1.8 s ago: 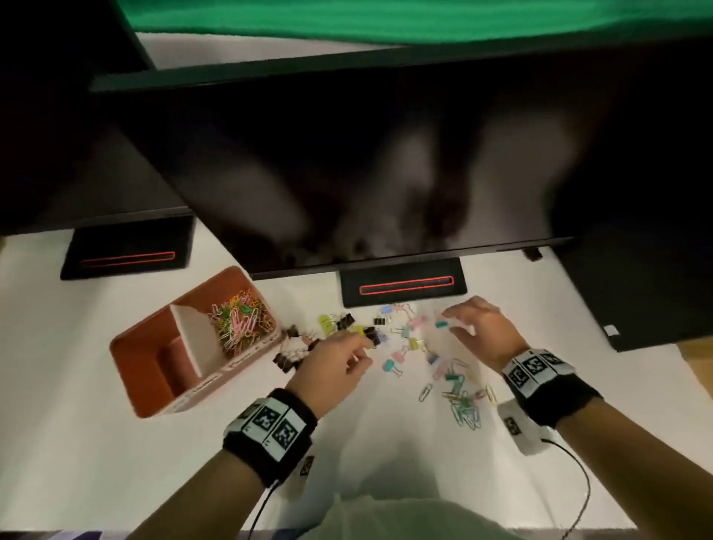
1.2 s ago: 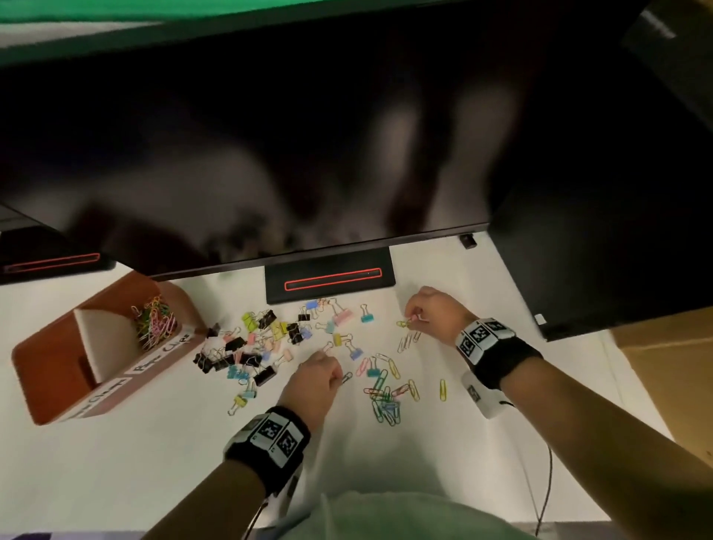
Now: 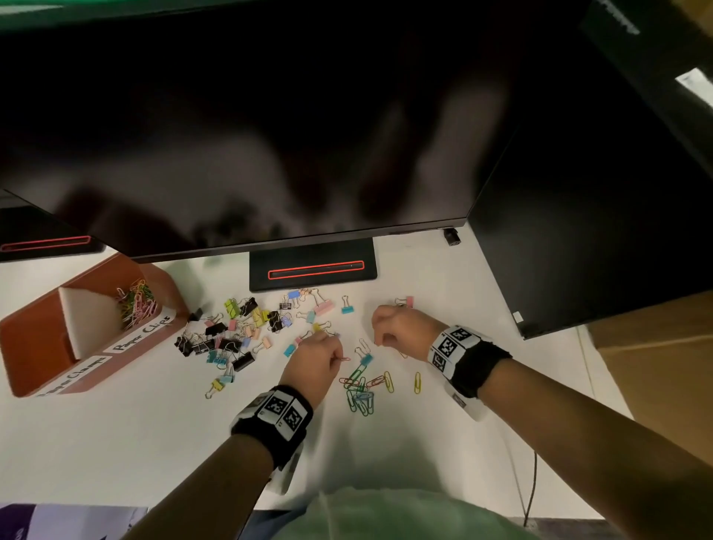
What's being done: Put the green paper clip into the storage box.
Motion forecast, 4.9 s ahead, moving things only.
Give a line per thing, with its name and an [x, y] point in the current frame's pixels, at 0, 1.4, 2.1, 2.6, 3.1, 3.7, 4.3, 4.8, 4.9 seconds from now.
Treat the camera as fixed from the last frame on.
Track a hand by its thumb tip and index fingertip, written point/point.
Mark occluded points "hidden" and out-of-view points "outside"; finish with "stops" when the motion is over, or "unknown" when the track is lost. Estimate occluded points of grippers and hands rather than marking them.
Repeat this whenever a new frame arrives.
bunch of green and blue paper clips: [359, 395] [358, 369] [302, 347] [117, 293] hidden hidden hidden hidden hidden
left hand: [340, 353]/[339, 357] [349, 369]/[354, 359] [298, 351]/[300, 345] [107, 304]/[103, 298] [206, 332]/[215, 325] [338, 386]/[333, 385] [357, 370]/[357, 365] [359, 388]/[367, 376] [366, 390]/[375, 371]
right hand: [384, 339]/[379, 343] [402, 344]/[390, 342] [363, 340]/[357, 334] [123, 296]/[119, 294] [263, 306]/[259, 298] [409, 391]/[409, 373] [400, 385]/[394, 375] [400, 377]/[397, 375] [396, 384]/[386, 374]

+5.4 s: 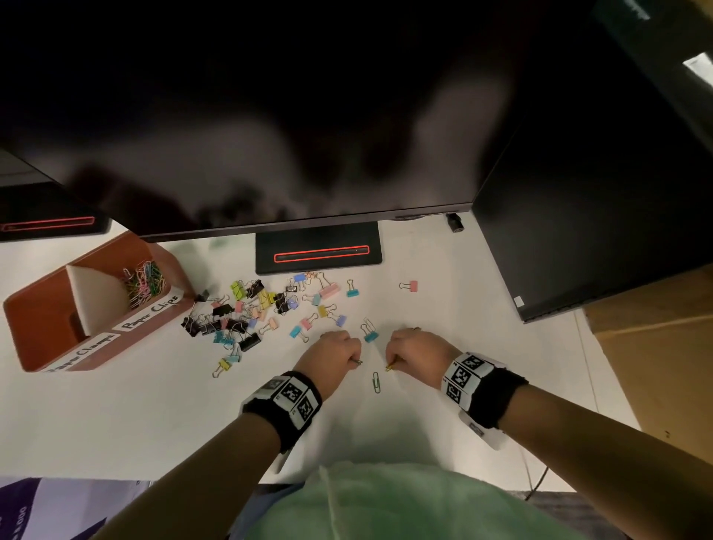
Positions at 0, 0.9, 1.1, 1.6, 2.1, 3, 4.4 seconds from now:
green paper clip: [377, 382] [369, 377] [346, 380] [262, 350] [261, 364] [275, 395] hidden
bunch of yellow and pink paper clips: [389, 367] [362, 319] [358, 322] [355, 317] [358, 332] [357, 342] [304, 293]
left hand: [356, 356]/[354, 356] [369, 371]/[368, 366] [343, 372]/[342, 372] [260, 354]/[246, 305] [259, 366]/[249, 311] [274, 397]/[273, 341] [209, 346]/[203, 291]
right hand: [391, 363]/[388, 360] [366, 317]/[360, 316] [359, 318]/[355, 317] [353, 319]/[354, 317] [356, 334]/[355, 325] [353, 339]/[354, 341] [296, 296]/[297, 293]

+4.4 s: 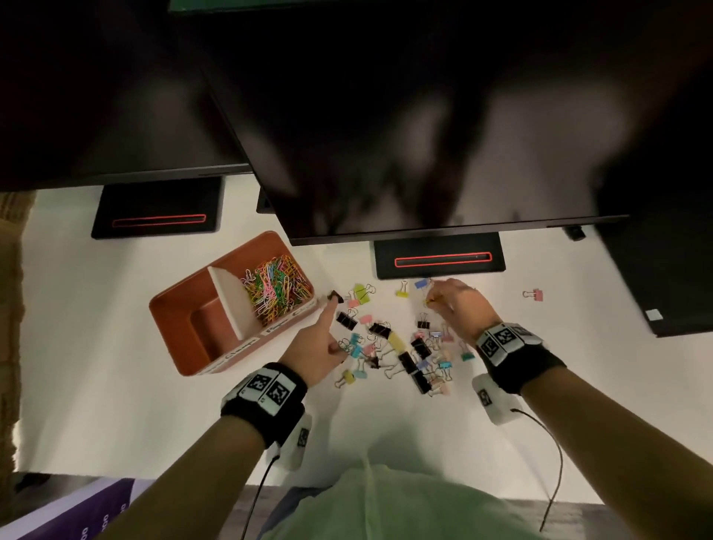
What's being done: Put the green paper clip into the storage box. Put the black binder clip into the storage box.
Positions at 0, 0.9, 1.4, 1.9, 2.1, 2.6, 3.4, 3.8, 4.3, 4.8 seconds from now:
bunch of yellow and pink paper clips: [431, 299] [295, 272] hidden hidden hidden hidden hidden hidden hidden hidden
black binder clip: [335, 297] [339, 303] [341, 306] [339, 338] [338, 351] [325, 355] [330, 350] [319, 338] [204, 319] [211, 303]
lime green binder clip: [361, 293] [361, 293] [361, 293] [361, 293] [361, 293] [363, 300] [367, 310] [372, 311] [268, 307] [234, 331]
left hand: [349, 352]/[337, 295] [279, 311]/[277, 283] [351, 333]/[363, 307] [342, 332]/[347, 329] [337, 342]/[339, 340] [319, 355]/[321, 351] [316, 352]/[320, 350] [301, 341]/[304, 337] [182, 323]/[181, 317] [278, 363]/[287, 344]
right hand: [431, 303]/[428, 299] [299, 275]/[297, 251] [365, 317]/[361, 291] [390, 298]/[384, 288] [389, 301]/[381, 304] [304, 273]/[309, 267] [360, 321]/[356, 311] [366, 321]/[356, 317] [224, 330]/[235, 316] [357, 321]/[358, 296]

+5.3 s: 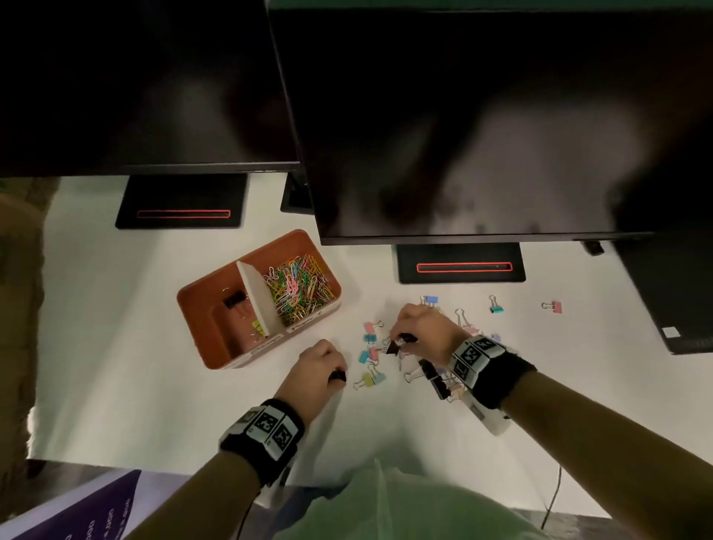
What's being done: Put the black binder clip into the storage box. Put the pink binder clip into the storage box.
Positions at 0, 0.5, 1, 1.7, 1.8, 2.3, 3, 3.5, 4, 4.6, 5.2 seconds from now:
black binder clip: [338, 375] [336, 374] [335, 372] [254, 329] [242, 322] [242, 322] [242, 322] hidden hidden hidden hidden
small black binder clip: [407, 338] [415, 327] [400, 317] [250, 328] [225, 329] [225, 329] [225, 329] hidden hidden hidden hidden
pink binder clip: [370, 327] [370, 327] [370, 327] [370, 327] [370, 327] [376, 335] [358, 351] [206, 296] [223, 304] stops
blue binder clip: [378, 377] [378, 377] [378, 377] [378, 377] [378, 377] [378, 377] [378, 377] [378, 377] [378, 377] [362, 368] [353, 367]
yellow binder clip: hidden [406, 359] [406, 359] [406, 359] [406, 359] [406, 359] [406, 359] [406, 359] [406, 359] [408, 345] [420, 366]
left hand: [343, 382]/[345, 372] [366, 383]/[377, 373] [342, 378]/[348, 364] [260, 345]/[265, 327] [309, 360]/[315, 336] [373, 341]/[380, 327] [355, 356]/[359, 351] [197, 326]/[212, 314] [332, 371]/[339, 344] [364, 377]/[366, 367] [361, 374]/[360, 366]
right hand: [401, 349]/[392, 338] [410, 334]/[399, 326] [393, 327]/[382, 319] [328, 315]/[318, 297] [374, 324]/[367, 298] [391, 343]/[384, 330] [383, 344]/[378, 343] [207, 310]/[209, 296] [386, 346]/[381, 325] [406, 359]/[398, 347] [421, 372]/[411, 359]

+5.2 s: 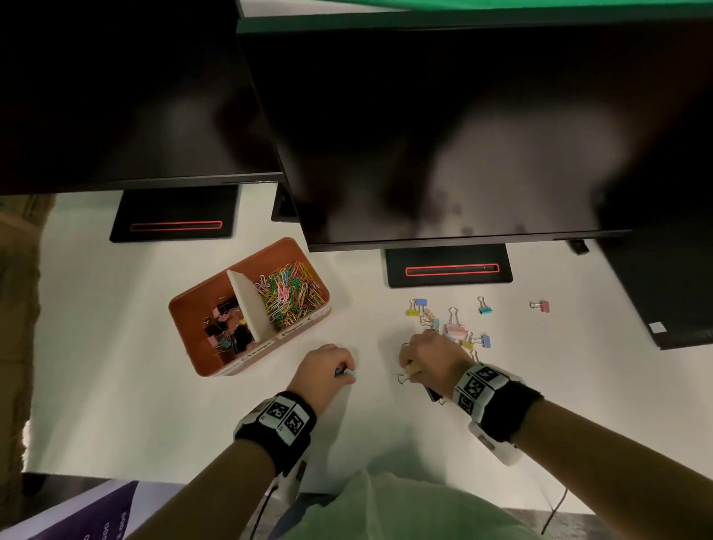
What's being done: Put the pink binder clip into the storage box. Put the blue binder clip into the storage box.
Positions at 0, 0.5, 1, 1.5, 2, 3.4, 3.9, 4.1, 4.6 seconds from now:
blue binder clip: [344, 371] [216, 339] hidden hidden hidden hidden hidden hidden hidden
yellow binder clip: [411, 369] [282, 337] [230, 329] stops
left hand: [352, 377]/[351, 370] [223, 339]/[223, 335] [283, 325]/[293, 306] [413, 329]/[446, 306] [409, 328]/[416, 319] [320, 337]/[328, 329] [192, 323]/[203, 305] [206, 321]/[220, 294] [427, 370]/[431, 331]
right hand: [411, 374]/[402, 362] [268, 352]/[257, 340] [353, 324]/[347, 296] [450, 339]/[443, 306] [441, 335]/[436, 322] [404, 336]/[391, 331] [208, 346]/[187, 308] [250, 329]/[238, 304] [468, 365]/[461, 327]

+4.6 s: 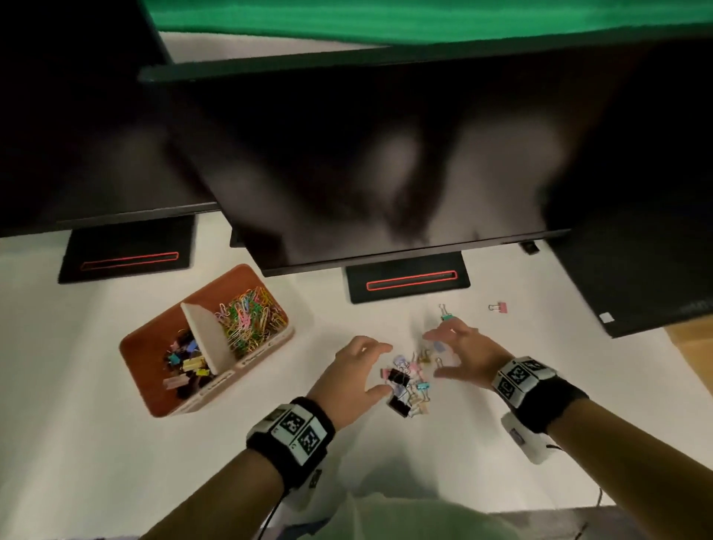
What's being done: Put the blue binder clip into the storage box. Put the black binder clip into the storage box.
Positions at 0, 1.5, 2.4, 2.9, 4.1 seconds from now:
black binder clip: [398, 377] [357, 365] [167, 357] hidden hidden
large black binder clip: [399, 406] [399, 406] [399, 406] [399, 406] [364, 393]
left hand: [390, 384]/[393, 345] [364, 370]/[368, 358] [162, 380]/[152, 344] [327, 384]/[325, 359] [372, 398]/[376, 382]
right hand: [433, 374]/[424, 336] [412, 363]/[402, 356] [178, 374]/[165, 347] [395, 371]/[382, 348] [416, 380]/[407, 372]

